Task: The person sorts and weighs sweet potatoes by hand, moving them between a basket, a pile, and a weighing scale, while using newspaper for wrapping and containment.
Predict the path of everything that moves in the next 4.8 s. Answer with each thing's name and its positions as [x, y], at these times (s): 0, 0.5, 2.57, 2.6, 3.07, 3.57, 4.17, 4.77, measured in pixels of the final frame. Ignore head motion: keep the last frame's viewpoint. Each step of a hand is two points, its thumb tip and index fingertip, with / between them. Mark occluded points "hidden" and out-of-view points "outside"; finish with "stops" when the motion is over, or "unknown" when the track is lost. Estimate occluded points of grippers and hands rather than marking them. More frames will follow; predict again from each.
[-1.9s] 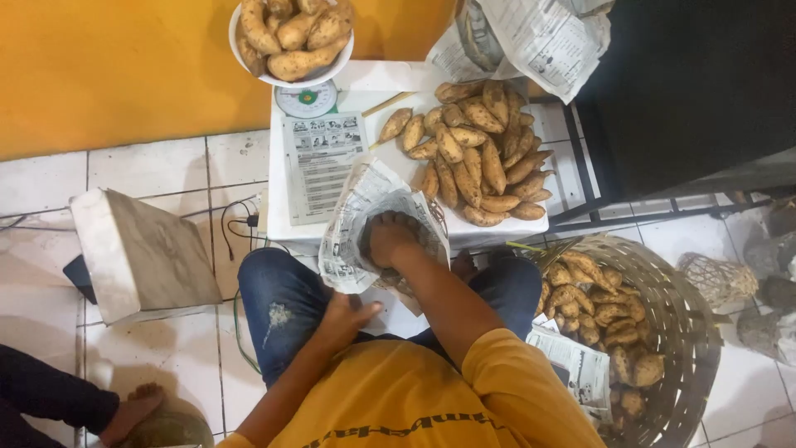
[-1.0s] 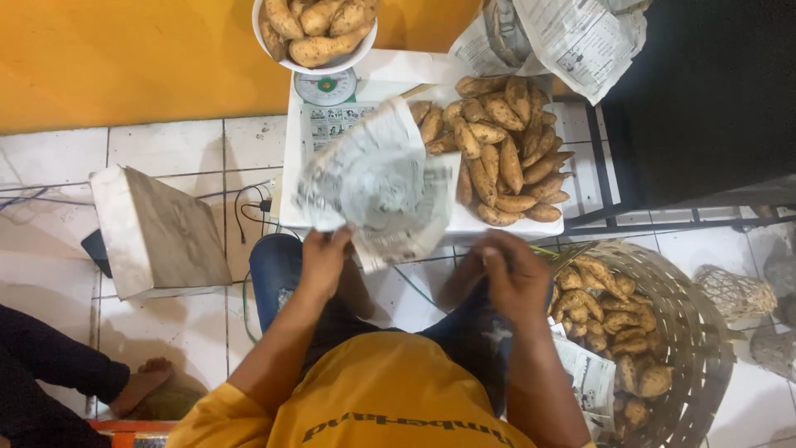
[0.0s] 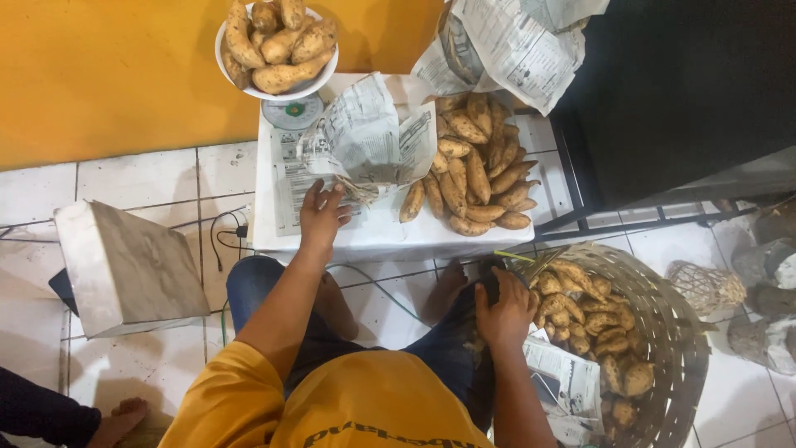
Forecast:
left hand: [340, 184]/[320, 184] [341, 255]/[335, 251] unknown

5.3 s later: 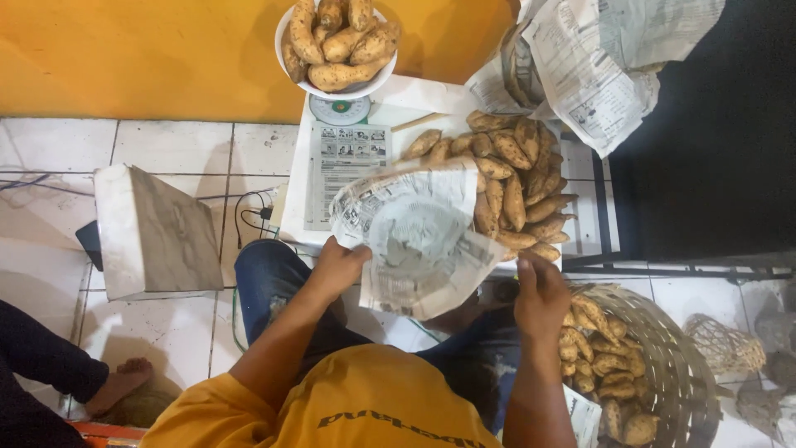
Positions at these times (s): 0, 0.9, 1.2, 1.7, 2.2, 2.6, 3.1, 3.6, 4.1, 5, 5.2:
small newspaper-lined basket: [413, 239] [432, 296] [432, 305] [438, 320] [436, 321] [432, 319] [438, 324] [441, 321] [443, 318] [442, 329] [442, 329]
left hand: [363, 257]/[354, 247] [384, 293]/[392, 283] [393, 300]/[400, 291] [408, 279]/[399, 258] [404, 235]/[403, 236] [395, 230]/[392, 224] [416, 310]/[420, 288] [412, 295]/[419, 283] [404, 265]/[402, 301] stops
right hand: [521, 263]/[521, 259] [519, 263]/[542, 244] [466, 283]/[481, 260] [474, 298]/[487, 297] [473, 304]/[484, 302] [468, 301]/[479, 288] [468, 303]/[483, 290] [507, 304]/[524, 289] [512, 307]/[524, 292] [505, 299]/[512, 282] [469, 312]/[475, 295]

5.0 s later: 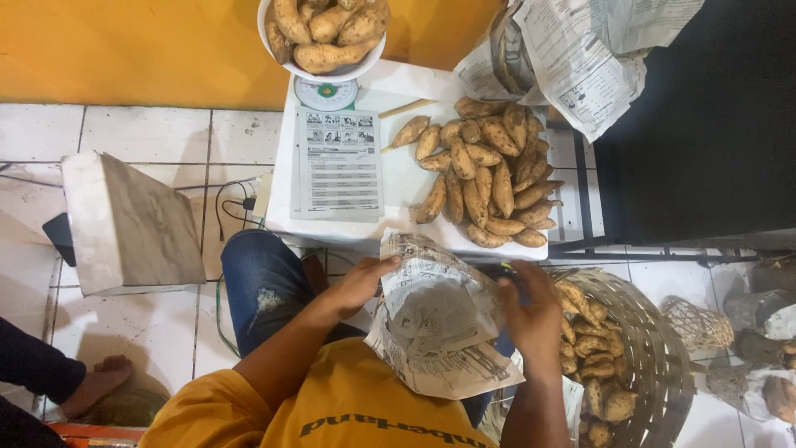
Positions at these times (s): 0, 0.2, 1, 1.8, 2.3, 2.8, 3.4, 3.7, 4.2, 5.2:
small newspaper-lined basket: [435, 314] [435, 315] [430, 327] [427, 329] [438, 315] [429, 316] [419, 312] [420, 311] [420, 314] [424, 321]
left hand: [399, 249]/[392, 281] [398, 251]/[392, 284] [413, 274]/[419, 265] [415, 280]/[421, 271] [406, 274]/[403, 260] [419, 263]/[426, 254] [413, 254]/[412, 258] [405, 261]/[410, 246] [405, 271]/[407, 261] [419, 267]/[424, 266]
right hand: [497, 283]/[504, 266] [462, 297]/[466, 280] [461, 290]/[459, 279] [451, 289]/[443, 273] [474, 285]/[475, 275] [462, 273]/[463, 259] [450, 276]/[450, 260] [456, 277]/[454, 259] [450, 268]/[448, 253] [452, 279]/[449, 258]

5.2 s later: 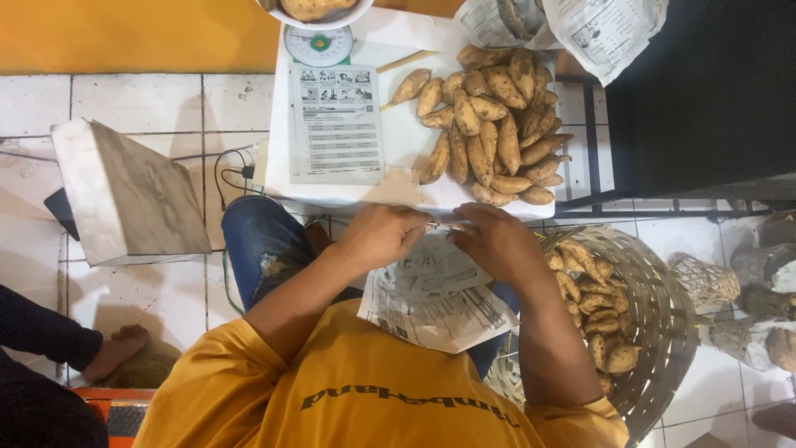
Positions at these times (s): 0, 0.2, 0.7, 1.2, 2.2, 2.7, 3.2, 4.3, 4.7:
small newspaper-lined basket: [430, 279] [432, 282] [432, 281] [434, 277] [444, 280] [442, 275] [446, 278] stops
left hand: [424, 225]/[428, 224] [428, 226]/[434, 225] [433, 225]/[432, 226] [419, 232]/[428, 211] [432, 230]/[438, 219] [424, 217]/[429, 213] [424, 241]/[421, 205] [417, 207]/[425, 215] [429, 241]/[424, 195]
right hand: [458, 236]/[454, 214] [451, 231]/[445, 216] [453, 236]/[451, 226] [464, 235]/[457, 216] [473, 240]/[465, 227] [469, 234]/[466, 224] [466, 235]/[465, 215] [458, 231]/[450, 215] [459, 231]/[451, 218]

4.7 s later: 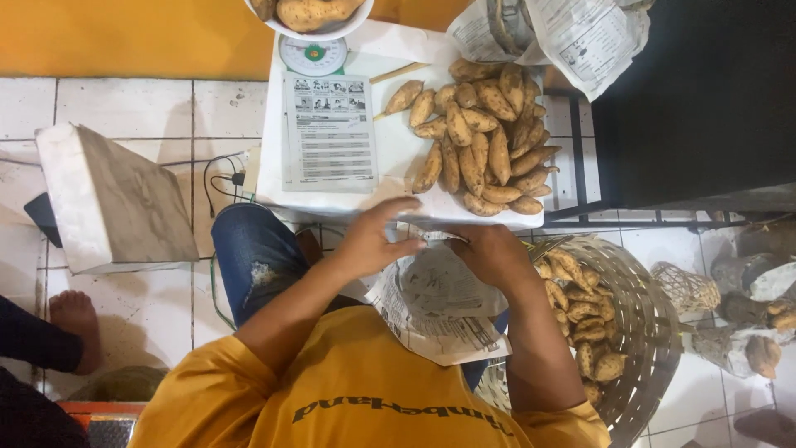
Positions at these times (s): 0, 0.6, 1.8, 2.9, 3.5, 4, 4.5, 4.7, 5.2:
small newspaper-lined basket: [438, 292] [445, 293] [437, 291] [432, 284] [417, 210] [419, 193] [402, 197] [398, 201] [403, 211]
left hand: [421, 250]/[416, 205] [426, 235]/[434, 225] [419, 249]/[419, 242] [404, 241]/[410, 234] [363, 191]/[362, 186] [370, 220]/[358, 200] [367, 227]/[350, 214] [357, 227]/[343, 213] [355, 225]/[347, 205]
right hand: [450, 241]/[443, 228] [453, 236]/[444, 222] [453, 244]/[444, 231] [487, 252]/[470, 239] [491, 235]/[488, 216] [447, 228]/[452, 216] [435, 223]/[452, 200] [463, 224]/[461, 198] [448, 217]/[453, 208]

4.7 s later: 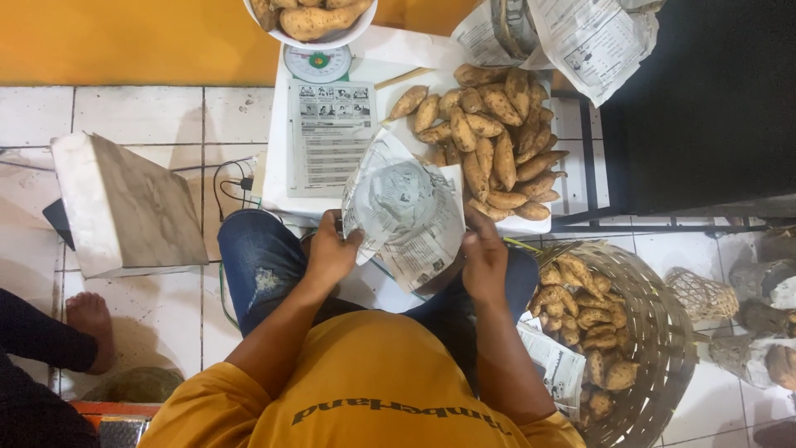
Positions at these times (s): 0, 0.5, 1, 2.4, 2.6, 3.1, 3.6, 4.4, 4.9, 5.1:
small newspaper-lined basket: [403, 207] [408, 217] [417, 215] [341, 157] [362, 153] [379, 167] [379, 167] [426, 160] [420, 161] [417, 175]
left hand: [362, 232]/[349, 218] [360, 230]/[352, 211] [364, 231]/[358, 212] [332, 201]/[329, 200] [343, 195]/[334, 188] [360, 202]/[350, 200] [356, 203]/[349, 196] [413, 209]/[400, 207] [395, 209]/[388, 207] [383, 200]/[374, 199]
right hand: [467, 232]/[467, 205] [453, 224]/[458, 215] [462, 232]/[476, 227] [493, 230]/[494, 226] [506, 236]/[514, 233] [437, 194]/[450, 184] [430, 189]/[437, 176] [506, 192]/[500, 183] [465, 200]/[473, 188] [464, 198]/[473, 181]

